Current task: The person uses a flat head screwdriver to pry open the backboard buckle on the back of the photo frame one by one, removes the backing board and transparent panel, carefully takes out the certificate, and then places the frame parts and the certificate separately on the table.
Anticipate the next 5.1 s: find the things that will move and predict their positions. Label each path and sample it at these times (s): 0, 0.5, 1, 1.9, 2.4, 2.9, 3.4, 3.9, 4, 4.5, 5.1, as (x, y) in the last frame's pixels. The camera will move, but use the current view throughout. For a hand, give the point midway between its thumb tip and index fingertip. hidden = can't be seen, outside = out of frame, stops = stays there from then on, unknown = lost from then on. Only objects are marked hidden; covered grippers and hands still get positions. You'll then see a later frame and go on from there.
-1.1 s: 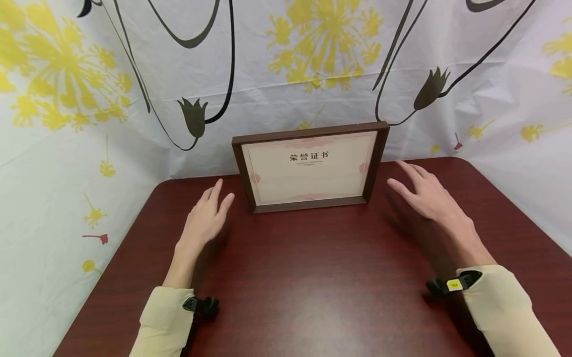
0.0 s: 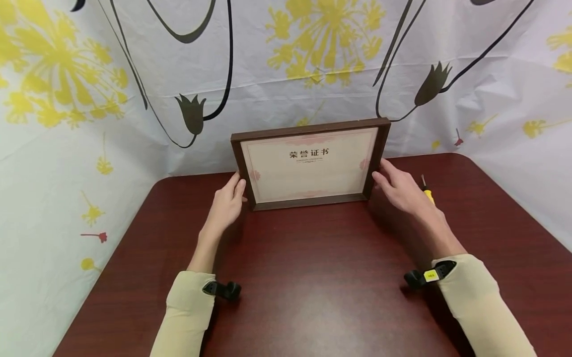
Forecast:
brown wooden photo frame: (310, 166) (311, 168) (312, 172) (314, 180) (316, 182) (319, 185) (324, 198) (321, 212) (321, 213) (321, 215) (322, 220)
left hand: (247, 174) (247, 174) (244, 179) (247, 185) (246, 189) (249, 202) (247, 206) (256, 214) (257, 215) (258, 220) (261, 224)
right hand: (378, 165) (382, 167) (382, 168) (391, 172) (393, 180) (395, 187) (398, 187) (393, 197) (392, 199) (387, 202) (385, 208)

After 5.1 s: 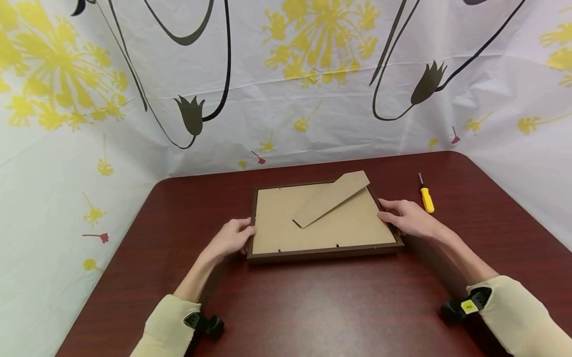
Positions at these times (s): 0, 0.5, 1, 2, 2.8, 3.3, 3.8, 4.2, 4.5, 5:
left hand: (260, 223) (262, 225) (262, 216) (258, 214) (252, 211) (251, 209) (253, 227) (260, 224) (267, 218) (271, 229)
right hand: (382, 206) (382, 208) (386, 215) (387, 216) (389, 210) (391, 215) (393, 202) (390, 200) (381, 212) (378, 204)

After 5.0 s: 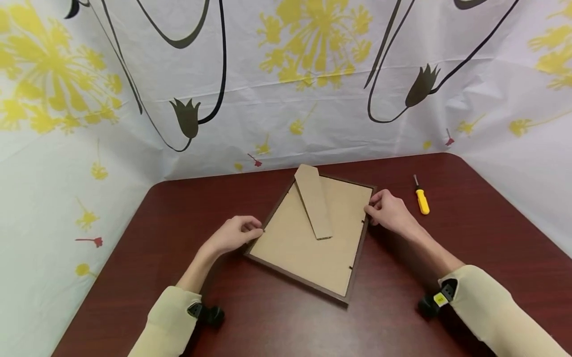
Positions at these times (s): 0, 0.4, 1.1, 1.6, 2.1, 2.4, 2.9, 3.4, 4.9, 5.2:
left hand: (267, 231) (271, 234) (280, 217) stops
right hand: (374, 206) (373, 203) (370, 221) (363, 206) (362, 205) (363, 207) (379, 195) (415, 182) (427, 201) (426, 196)

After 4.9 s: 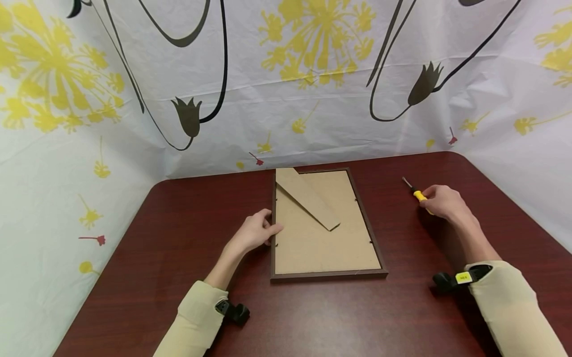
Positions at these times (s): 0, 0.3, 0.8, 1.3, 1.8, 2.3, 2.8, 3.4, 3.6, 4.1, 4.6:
yellow-handled flat head screwdriver: (418, 195) (416, 191) (404, 182) (395, 182) (371, 183) (338, 183) (318, 188) (303, 190) (300, 190) (298, 190) (293, 184)
right hand: (429, 200) (429, 195) (417, 184) (401, 183) (374, 184) (344, 185) (324, 189) (309, 192) (305, 192) (304, 193) (298, 186)

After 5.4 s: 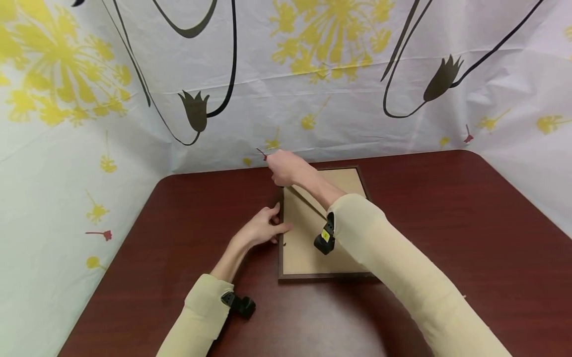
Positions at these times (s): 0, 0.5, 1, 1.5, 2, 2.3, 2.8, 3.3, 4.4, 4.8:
yellow-handled flat head screwdriver: (293, 183) (287, 183) (305, 183) (320, 188) (329, 203) (327, 218) (319, 228) (312, 232) (294, 221) (276, 221)
left hand: (289, 213) (290, 212) (293, 214) (290, 213) (289, 213) (289, 213) (289, 215) (291, 215) (292, 215) (292, 229)
right hand: (281, 176) (290, 181) (311, 182) (325, 189) (335, 206) (333, 220) (325, 232) (318, 235) (297, 229) (285, 221)

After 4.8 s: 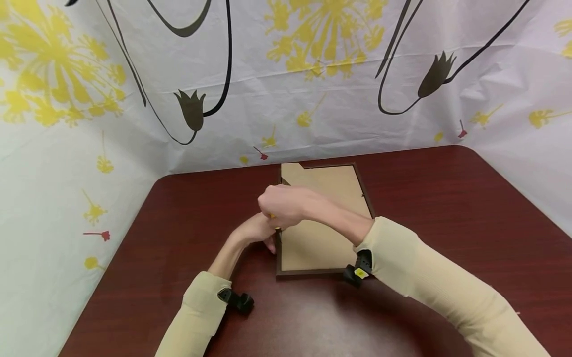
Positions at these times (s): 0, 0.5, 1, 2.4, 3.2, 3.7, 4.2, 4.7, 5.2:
yellow-handled flat head screwdriver: (273, 218) (286, 216) (305, 223) (344, 223) (343, 207) (347, 220) (349, 235) (355, 222) (354, 212)
left hand: (290, 226) (292, 216) (289, 213) (290, 214) (294, 234) (278, 206) (279, 206) (277, 221) (279, 231)
right hand: (282, 218) (289, 226) (310, 227) (351, 225) (351, 209) (353, 224) (355, 237) (362, 223) (361, 213)

